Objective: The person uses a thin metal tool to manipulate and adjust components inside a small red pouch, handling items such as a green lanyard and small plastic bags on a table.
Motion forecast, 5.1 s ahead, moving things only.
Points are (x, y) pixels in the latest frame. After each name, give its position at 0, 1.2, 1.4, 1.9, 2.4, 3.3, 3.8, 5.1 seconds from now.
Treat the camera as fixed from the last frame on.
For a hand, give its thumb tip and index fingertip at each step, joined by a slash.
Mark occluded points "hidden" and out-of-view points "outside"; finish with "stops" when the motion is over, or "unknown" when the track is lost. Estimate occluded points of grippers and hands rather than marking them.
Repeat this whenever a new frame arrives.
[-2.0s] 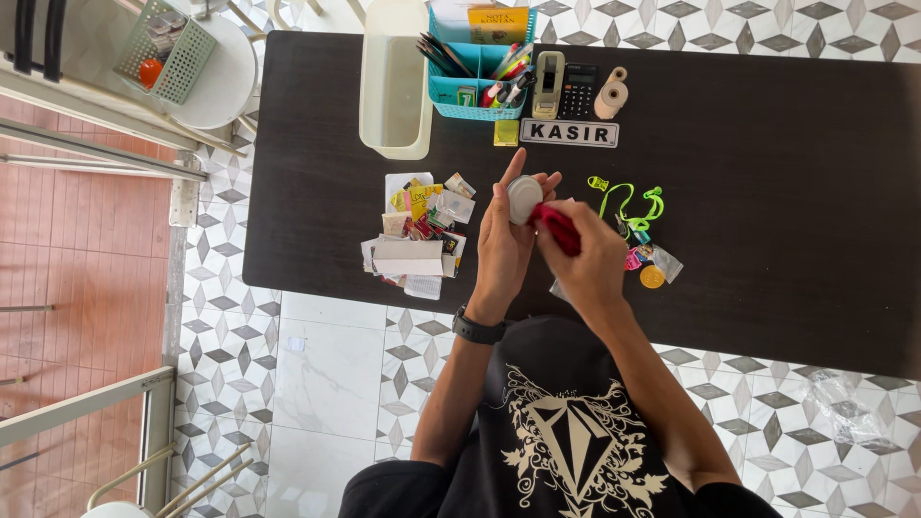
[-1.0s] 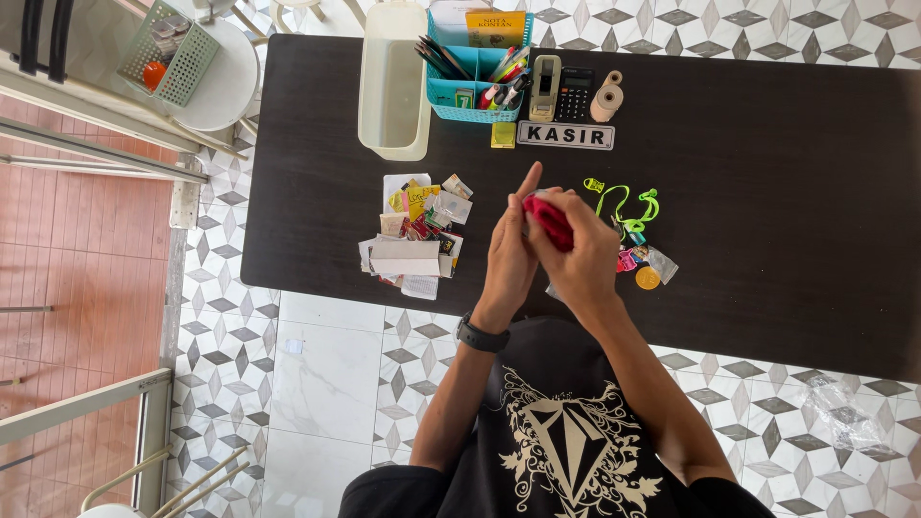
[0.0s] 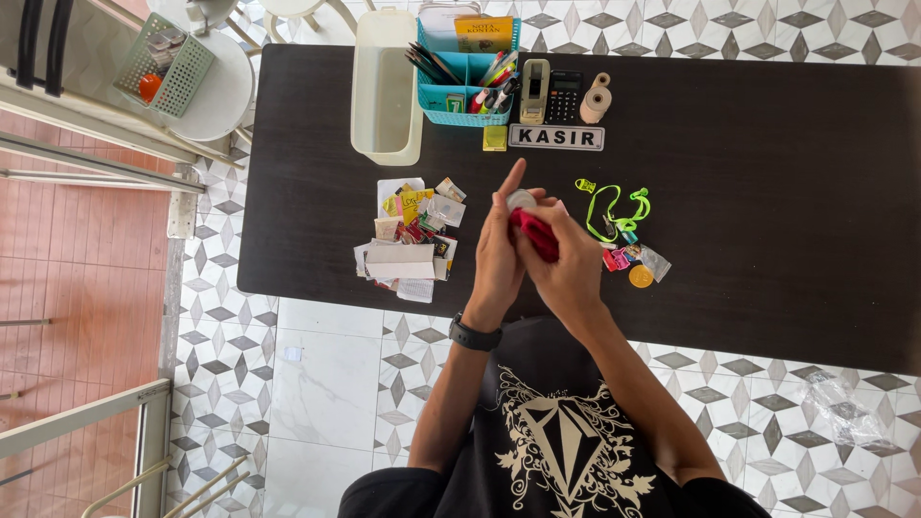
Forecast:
red cloth: (535, 233) (543, 242) (555, 212) (552, 213) (527, 220) (478, 220) (465, 191) (441, 163)
round white plastic disc: (520, 203) (517, 214) (527, 228) (517, 219) (499, 218) (447, 199) (434, 185) (432, 172)
left hand: (493, 197)/(522, 165) (508, 194)/(532, 192) (512, 198)/(542, 189) (489, 200)/(532, 177) (478, 199)/(515, 179) (421, 187)/(447, 179) (402, 180)/(443, 160) (418, 159)/(452, 143)
right hand: (517, 229)/(531, 208) (523, 240)/(532, 226) (536, 209)/(545, 194) (531, 207)/(543, 194) (505, 218)/(516, 203) (459, 213)/(471, 201) (446, 182)/(459, 172) (425, 156)/(436, 144)

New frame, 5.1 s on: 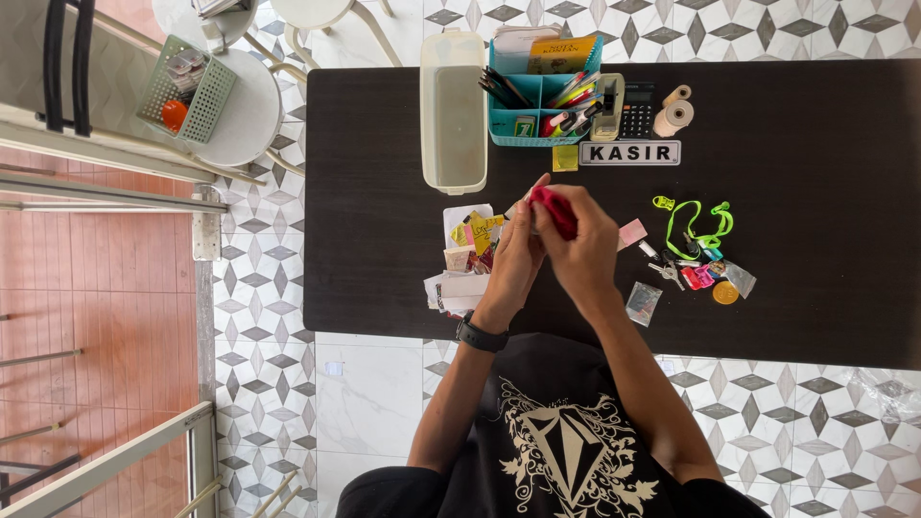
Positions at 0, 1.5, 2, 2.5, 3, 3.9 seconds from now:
red cloth: (555, 210) (559, 164) (548, 160) (558, 166) (582, 182) (649, 270)
round white plastic disc: (530, 213) (527, 159) (515, 141) (517, 116) (520, 126) (515, 126)
left hand: (519, 202)/(547, 178) (509, 155)/(529, 137) (510, 137)/(509, 129) (536, 123)/(512, 104) (537, 137)/(512, 111) (598, 244)/(590, 227)
right hand: (536, 204)/(548, 190) (544, 157)/(553, 151) (534, 155)/(543, 150) (544, 160)/(554, 160) (568, 177)/(577, 180) (637, 269)/(649, 262)

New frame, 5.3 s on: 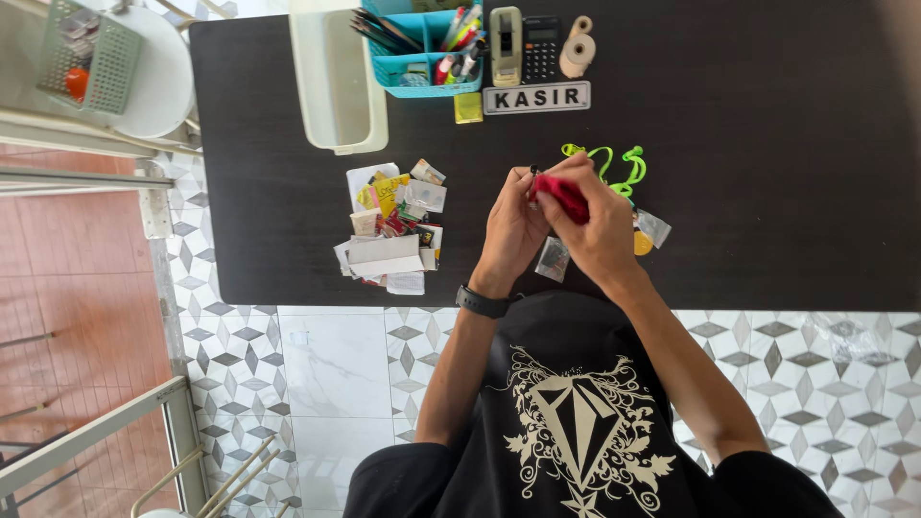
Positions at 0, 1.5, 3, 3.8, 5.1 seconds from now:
red cloth: (561, 196) (569, 209) (578, 192) (562, 244) (542, 229)
small pale tube with dark tip: (532, 178) (536, 184) (545, 214) (533, 218) (506, 246)
left hand: (523, 172)/(535, 188) (522, 174)/(557, 147) (531, 184)/(553, 176) (511, 183)/(544, 196) (492, 203)/(519, 199)
right hand: (538, 194)/(551, 178) (541, 201)/(558, 186) (547, 188)/(566, 174) (534, 239)/(552, 219) (512, 222)/(530, 204)

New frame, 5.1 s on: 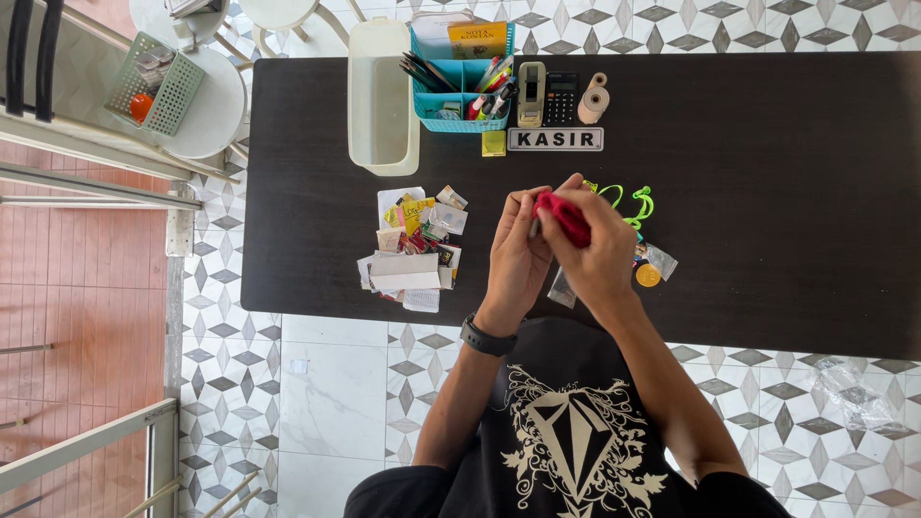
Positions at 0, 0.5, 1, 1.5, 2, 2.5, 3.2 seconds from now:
red cloth: (566, 219) (520, 228) (500, 235) (476, 231) (469, 225) (456, 203) (437, 209)
small pale tube with dark tip: (535, 224) (507, 213) (480, 201) (463, 197) (451, 190) (432, 209) (414, 205)
left hand: (521, 197)/(546, 194) (487, 186)/(515, 176) (468, 175)/(489, 185) (443, 171)/(470, 177) (438, 171)/(471, 159) (424, 178)/(448, 175) (408, 171)/(428, 173)
right hand: (539, 211)/(556, 196) (497, 223)/(511, 207) (479, 230)/(495, 213) (455, 222)/(471, 205) (449, 218)/(464, 202) (435, 193)/(451, 180) (416, 203)/(431, 188)

